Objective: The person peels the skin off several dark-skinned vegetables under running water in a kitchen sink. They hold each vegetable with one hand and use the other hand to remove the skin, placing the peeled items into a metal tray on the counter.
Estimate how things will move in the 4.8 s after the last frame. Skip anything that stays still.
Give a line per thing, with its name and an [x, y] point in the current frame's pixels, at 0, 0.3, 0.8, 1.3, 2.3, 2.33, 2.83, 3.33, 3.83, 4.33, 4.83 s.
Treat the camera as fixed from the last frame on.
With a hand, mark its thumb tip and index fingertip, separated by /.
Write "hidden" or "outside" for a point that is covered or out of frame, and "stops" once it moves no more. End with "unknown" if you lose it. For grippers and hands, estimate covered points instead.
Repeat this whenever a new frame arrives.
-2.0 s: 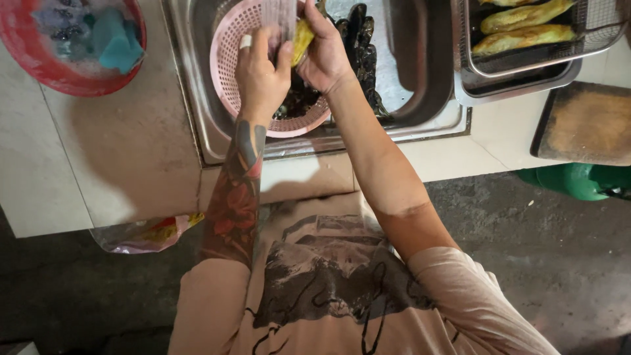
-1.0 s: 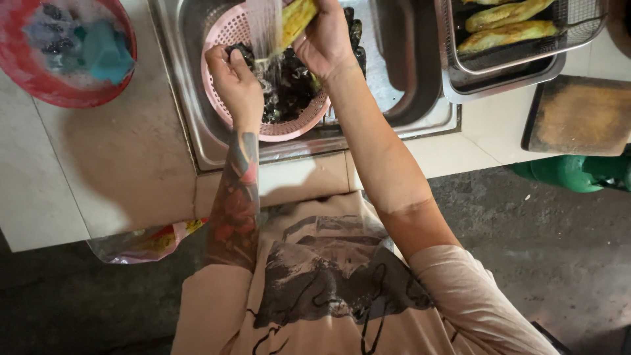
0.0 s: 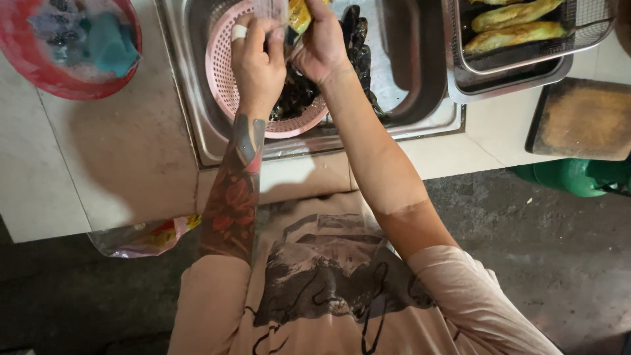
left hand: [277, 31]/[276, 31] [238, 35]/[236, 24] [253, 34]/[252, 31] [244, 33]/[245, 32] [275, 34]/[271, 33] [275, 32]/[272, 30] [260, 31]/[263, 29] [214, 46]/[215, 40] [269, 45]/[265, 29] [265, 40]/[258, 25] [260, 42]/[258, 35]
right hand: outside outside outside outside outside/[281, 1] outside/[281, 1] outside outside outside outside outside

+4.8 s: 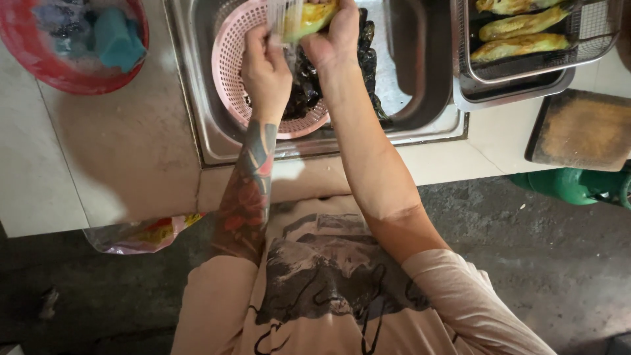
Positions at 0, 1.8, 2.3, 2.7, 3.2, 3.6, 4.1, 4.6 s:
roasted eggplant with yellow flesh: [309, 18] hidden [293, 17] [291, 51] [298, 68] [308, 20] [310, 24] [303, 27]
left hand: [273, 38]/[271, 30] [273, 59]/[279, 61] [272, 10]/[286, 16] outside/[288, 16] [313, 36]/[309, 45] [297, 41]/[288, 36] [290, 37]/[290, 44] [295, 39]/[282, 21]

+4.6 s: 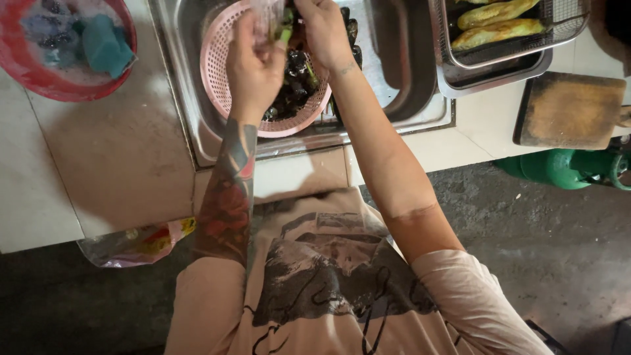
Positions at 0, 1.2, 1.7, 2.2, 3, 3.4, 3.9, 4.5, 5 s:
roasted eggplant with yellow flesh: [285, 27] [318, 20] hidden hidden hidden hidden hidden hidden hidden
charred eggplant with green stem: [299, 67] [299, 67] [299, 67] [299, 67] [299, 67] [299, 67] [299, 67] [302, 79] [284, 44]
left hand: [278, 38]/[265, 22] [337, 32]/[330, 24] [305, 51]/[297, 68] [287, 86]/[286, 75] [235, 125]/[233, 117] [233, 128]/[232, 124] [240, 127]/[239, 122] [245, 121]/[243, 113] [296, 55]/[284, 40]

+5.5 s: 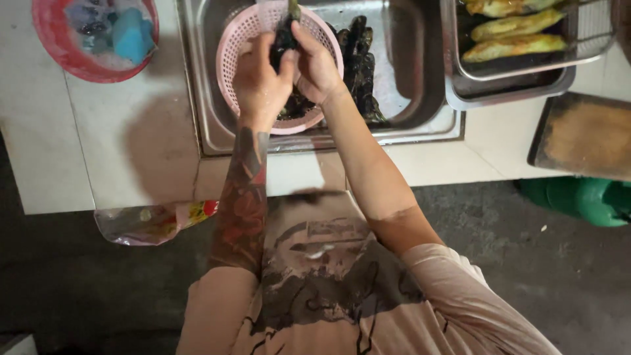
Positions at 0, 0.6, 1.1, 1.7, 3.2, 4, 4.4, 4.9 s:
charred eggplant with green stem: [285, 41] [294, 53] [296, 50] [287, 46] [273, 41] [290, 38] [290, 41] [289, 35]
left hand: [290, 52]/[276, 40] [279, 49]/[278, 50] [273, 39]/[275, 28] [288, 38]/[279, 23] [279, 33]/[272, 20] [276, 27]/[275, 21] [269, 28]/[267, 21] [271, 34]/[273, 32]
right hand: [293, 24]/[278, 26] [299, 31]/[280, 28] [303, 23]/[280, 24] [292, 16]/[269, 24] [267, 19]/[264, 23] [290, 8]/[278, 17] [284, 18]/[279, 17] [282, 12]/[271, 3]

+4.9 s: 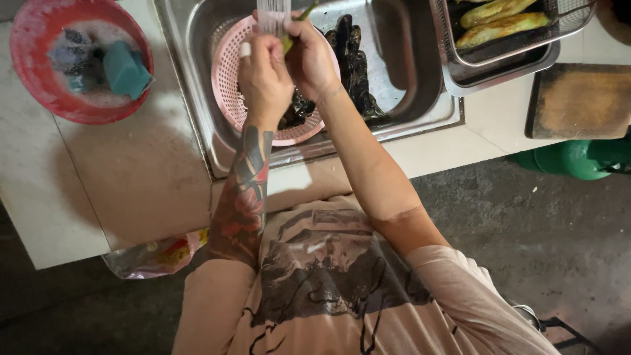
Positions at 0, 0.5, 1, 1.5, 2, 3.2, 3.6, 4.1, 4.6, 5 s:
charred eggplant with green stem: [286, 44] [283, 40] [291, 34] [286, 37] [287, 42] [290, 41] [290, 40] [291, 46] [300, 40] [299, 38]
left hand: [273, 48]/[275, 46] [270, 35]/[269, 31] [279, 44]/[277, 38] [279, 44]/[274, 42] [272, 48]/[273, 51] [266, 51]/[265, 41] [298, 61]/[276, 45] [304, 52]/[281, 32] [290, 52]/[287, 51] [288, 54]/[286, 52]
right hand: [282, 25]/[270, 17] [282, 26]/[264, 10] [290, 12]/[282, 8] [288, 17]/[294, 12] [285, 20]/[292, 15] [291, 9]/[287, 8] outside/[296, 8] [308, 20]/[280, 31] [309, 20]/[281, 32] [304, 23]/[276, 32]

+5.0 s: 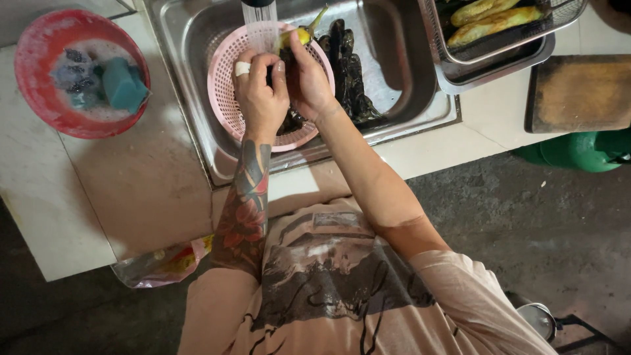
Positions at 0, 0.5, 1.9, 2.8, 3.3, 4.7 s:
charred eggplant with green stem: [288, 47] [288, 45] [289, 46] [261, 46] [267, 50] [280, 55]
left hand: [278, 63]/[276, 61] [275, 59]/[273, 59] [275, 60]/[273, 65] [249, 50]/[248, 54] [254, 57]/[253, 57] [245, 43]/[251, 41]
right hand: [292, 33]/[265, 43] [289, 31]/[264, 39] [294, 30]/[271, 36] [270, 24]/[243, 29] [279, 28]/[270, 31] [279, 18]/[289, 33]

